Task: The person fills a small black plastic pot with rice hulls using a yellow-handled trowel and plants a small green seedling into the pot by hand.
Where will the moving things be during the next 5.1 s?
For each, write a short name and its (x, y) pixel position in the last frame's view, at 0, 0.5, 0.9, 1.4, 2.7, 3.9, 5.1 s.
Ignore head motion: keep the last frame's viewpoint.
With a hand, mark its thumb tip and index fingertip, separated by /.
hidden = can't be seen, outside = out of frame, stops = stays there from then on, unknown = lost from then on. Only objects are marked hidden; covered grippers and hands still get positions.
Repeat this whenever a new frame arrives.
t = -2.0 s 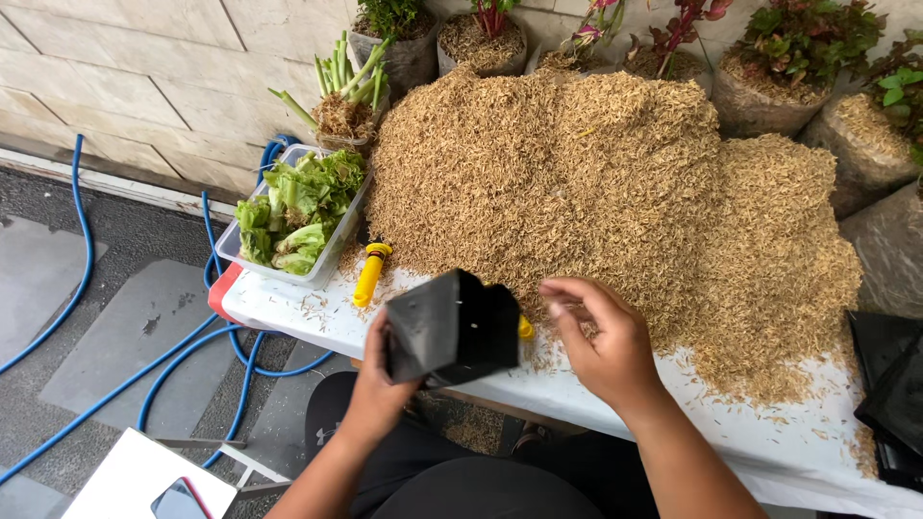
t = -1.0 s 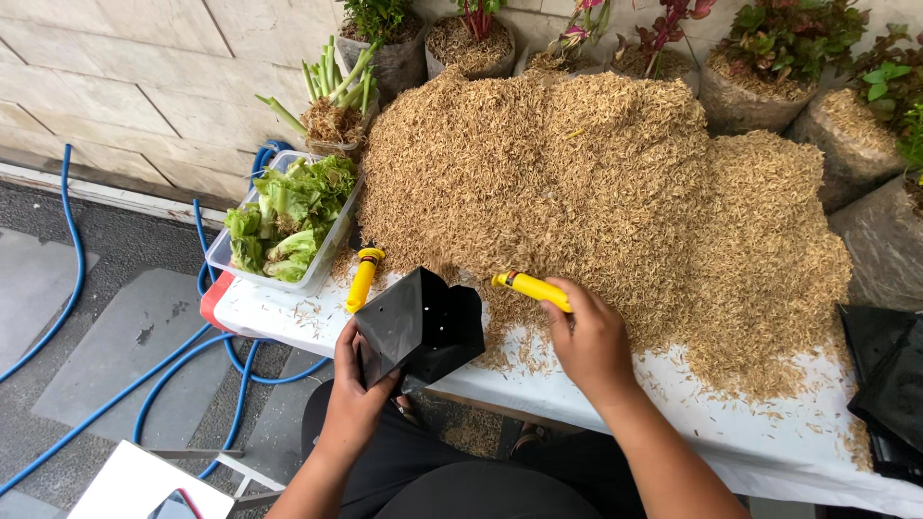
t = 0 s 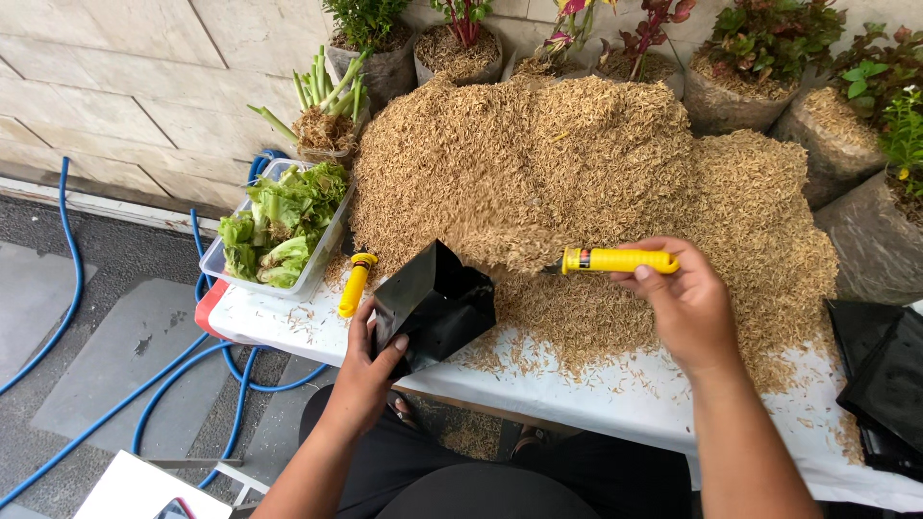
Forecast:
small black plastic bag pot: (433, 307) (445, 297) (444, 294) (457, 288) (458, 320) (476, 306) (428, 309)
yellow-handled trowel: (574, 261) (578, 251) (588, 246) (554, 249) (645, 327) (633, 261) (599, 316)
left hand: (401, 340)/(381, 296) (414, 326)/(396, 289) (411, 322)/(394, 288) (422, 318)/(411, 282) (422, 357)/(406, 303) (440, 336)/(430, 296) (397, 349)/(374, 302)
right hand: (638, 274)/(635, 252) (653, 247)/(650, 226) (669, 243)/(667, 219) (628, 260)/(621, 231) (709, 345)/(721, 333) (727, 274)/(739, 253) (658, 333)/(670, 325)

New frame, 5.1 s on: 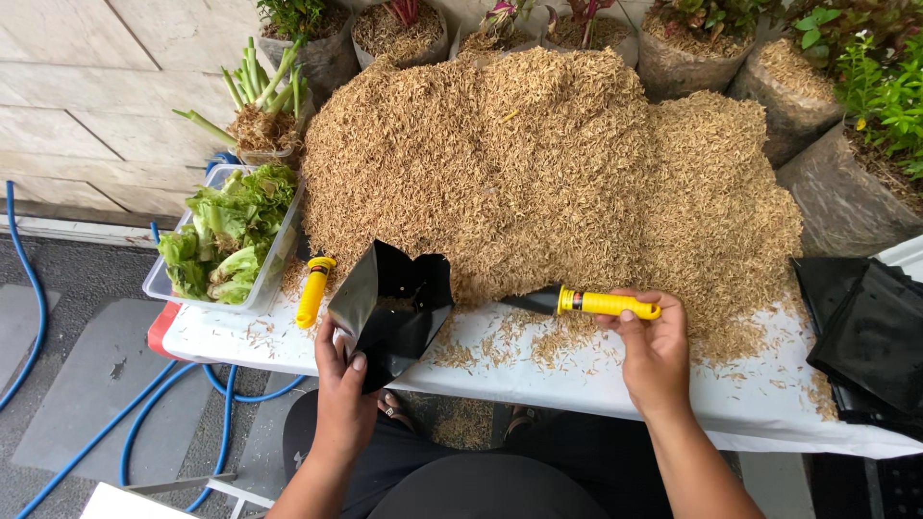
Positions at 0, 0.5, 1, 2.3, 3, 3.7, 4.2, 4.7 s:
small black plastic bag pot: (391, 311) (405, 309) (436, 301) (367, 313) (407, 303) (390, 293) (393, 303) (391, 307)
yellow-handled trowel: (567, 300) (606, 268) (561, 253) (540, 299) (594, 254) (605, 296) (580, 306) (562, 277)
left hand: (359, 358)/(334, 310) (374, 354)/(346, 310) (404, 334)/(389, 295) (335, 358)/(315, 313) (378, 344)/(351, 300) (358, 335)/(341, 297) (361, 344)/(339, 304) (356, 351)/(334, 308)
right hand: (627, 312)/(638, 302) (682, 282)/(700, 266) (644, 265)/(657, 247) (590, 318)/(602, 308) (672, 270)/(695, 252) (680, 309)/(691, 290) (642, 316)/(653, 304) (623, 294)/(638, 282)

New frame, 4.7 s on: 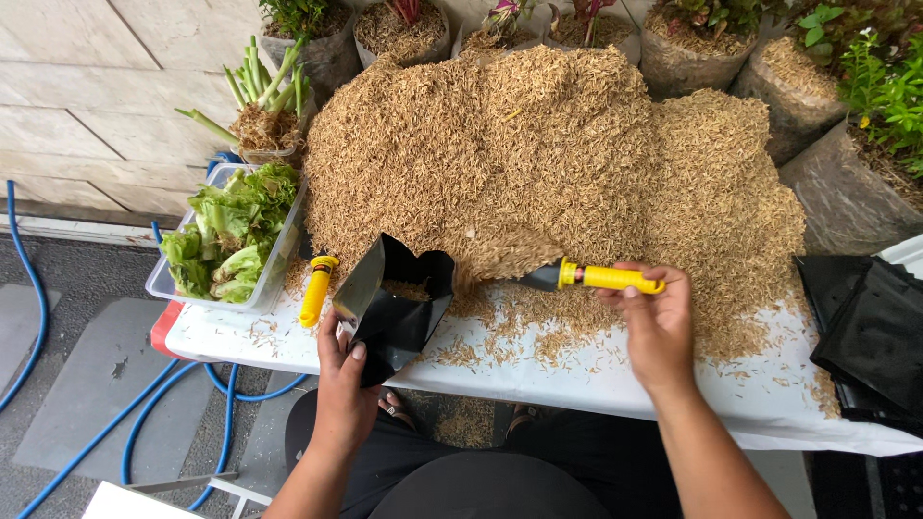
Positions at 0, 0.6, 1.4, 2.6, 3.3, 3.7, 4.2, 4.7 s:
small black plastic bag pot: (395, 304) (443, 301) (370, 297) (409, 304) (419, 292) (399, 302) (408, 311) (403, 314)
yellow-handled trowel: (567, 274) (573, 258) (547, 348) (605, 265) (617, 251) (624, 340) (589, 294) (571, 273)
left hand: (361, 347)/(338, 305) (409, 333)/(392, 293) (335, 341)/(321, 302) (377, 342)/(356, 300) (384, 330)/(370, 294) (363, 341)/(352, 305) (368, 351)/(357, 306) (364, 355)/(348, 310)
right hand: (629, 290)/(643, 279) (665, 259)/(682, 241) (609, 349)/(616, 333) (677, 286)/(699, 275) (699, 267)/(724, 254) (695, 345)/(705, 328) (652, 303)/(666, 293) (636, 284)/(648, 271)

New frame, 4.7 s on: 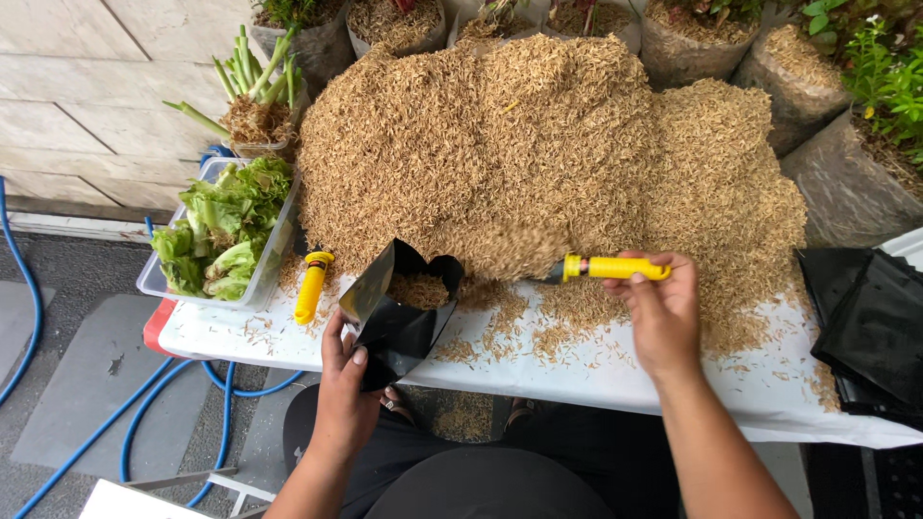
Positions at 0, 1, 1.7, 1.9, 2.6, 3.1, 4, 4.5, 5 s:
small black plastic bag pot: (401, 310) (422, 289) (388, 299) (407, 303) (431, 296) (481, 295) (494, 310) (524, 297) (514, 309)
yellow-handled trowel: (571, 267) (633, 242) (569, 298) (542, 281) (619, 245) (547, 269) (554, 285) (581, 295) (573, 330)
left hand: (362, 352)/(346, 307) (389, 329)/(381, 294) (363, 343)/(390, 314) (380, 358)/(379, 306) (403, 346)/(367, 290) (480, 342)/(430, 273) (488, 341)/(431, 278) (505, 347)/(451, 273) (495, 296)/(501, 257)
right hand: (637, 277)/(649, 265) (720, 252)/(748, 234) (628, 307)/(641, 296) (597, 294)/(609, 283) (699, 258)/(725, 240) (606, 258)/(624, 223) (597, 288)/(611, 251) (617, 310)/(613, 274) (622, 357)/(629, 327)

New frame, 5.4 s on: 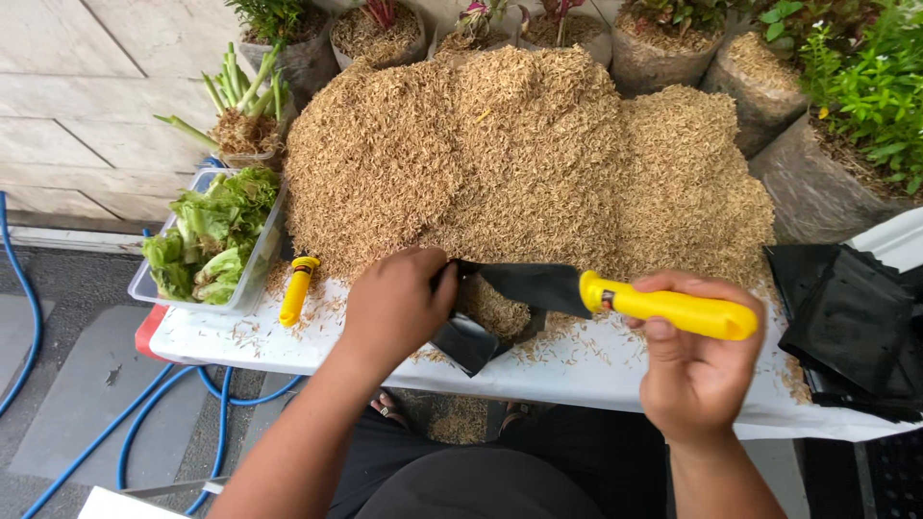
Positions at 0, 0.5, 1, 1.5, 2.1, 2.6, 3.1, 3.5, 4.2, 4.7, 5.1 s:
small black plastic bag pot: (485, 317) (481, 307) (524, 300) (524, 300) (521, 311) (533, 309) (574, 325) (580, 315) (591, 312) stops
yellow-handled trowel: (596, 293) (685, 290) (744, 327) (758, 359) (782, 350) (713, 287) (714, 257) (741, 266) (758, 301) (769, 311) (772, 359)
left hand: (451, 270)/(434, 285) (416, 278)/(432, 265) (537, 348)/(510, 305) (509, 389)/(471, 278) (511, 377)/(485, 273) (537, 371)/(483, 273) (563, 378)/(528, 290) (571, 367)/(533, 280) (578, 364)/(537, 277) (572, 365)/(532, 282) (594, 380)/(586, 314)
right hand: (659, 320)/(694, 293) (778, 316)/(795, 310) (836, 364)/(868, 363) (835, 392)/(871, 398) (815, 395)/(848, 402) (741, 315)/(757, 312) (756, 279)/(774, 278) (807, 290)/(826, 290) (868, 307)/(890, 301) (866, 333)/(922, 340) (855, 375)/(885, 384)

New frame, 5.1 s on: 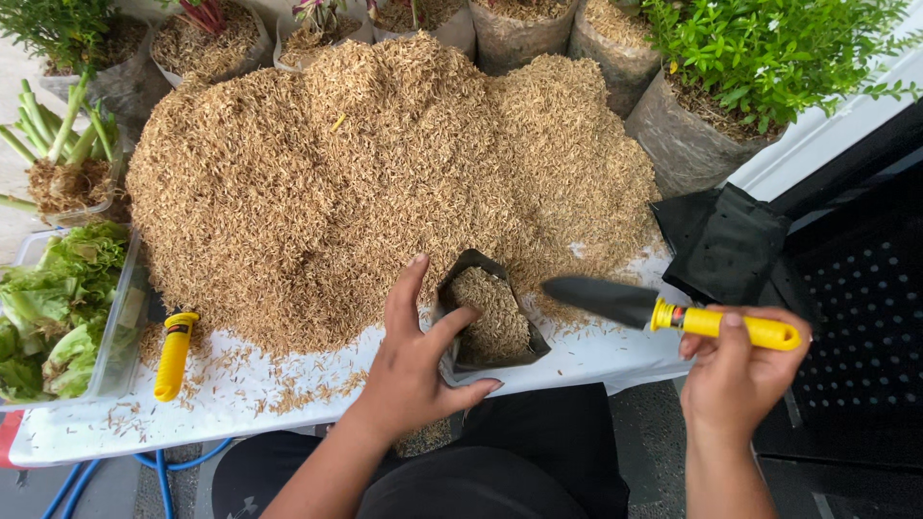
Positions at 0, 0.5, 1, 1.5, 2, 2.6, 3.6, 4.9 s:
yellow-handled trowel: (663, 314) (599, 289) (595, 258) (640, 264) (629, 295) (676, 370) (592, 256) (567, 333)
left hand: (497, 382)/(477, 315) (462, 363)/(440, 363) (455, 367)/(447, 368) (459, 360)/(454, 360) (459, 360)/(454, 358) (467, 380)/(432, 326) (481, 373)/(434, 318) (479, 368)/(436, 332)
right hand: (732, 316)/(757, 318) (646, 306)/(666, 307) (650, 273)/(666, 273) (725, 272)/(740, 266) (716, 322)/(762, 316) (746, 370)/(763, 374) (630, 279)/(649, 282) (633, 373)/(695, 355)

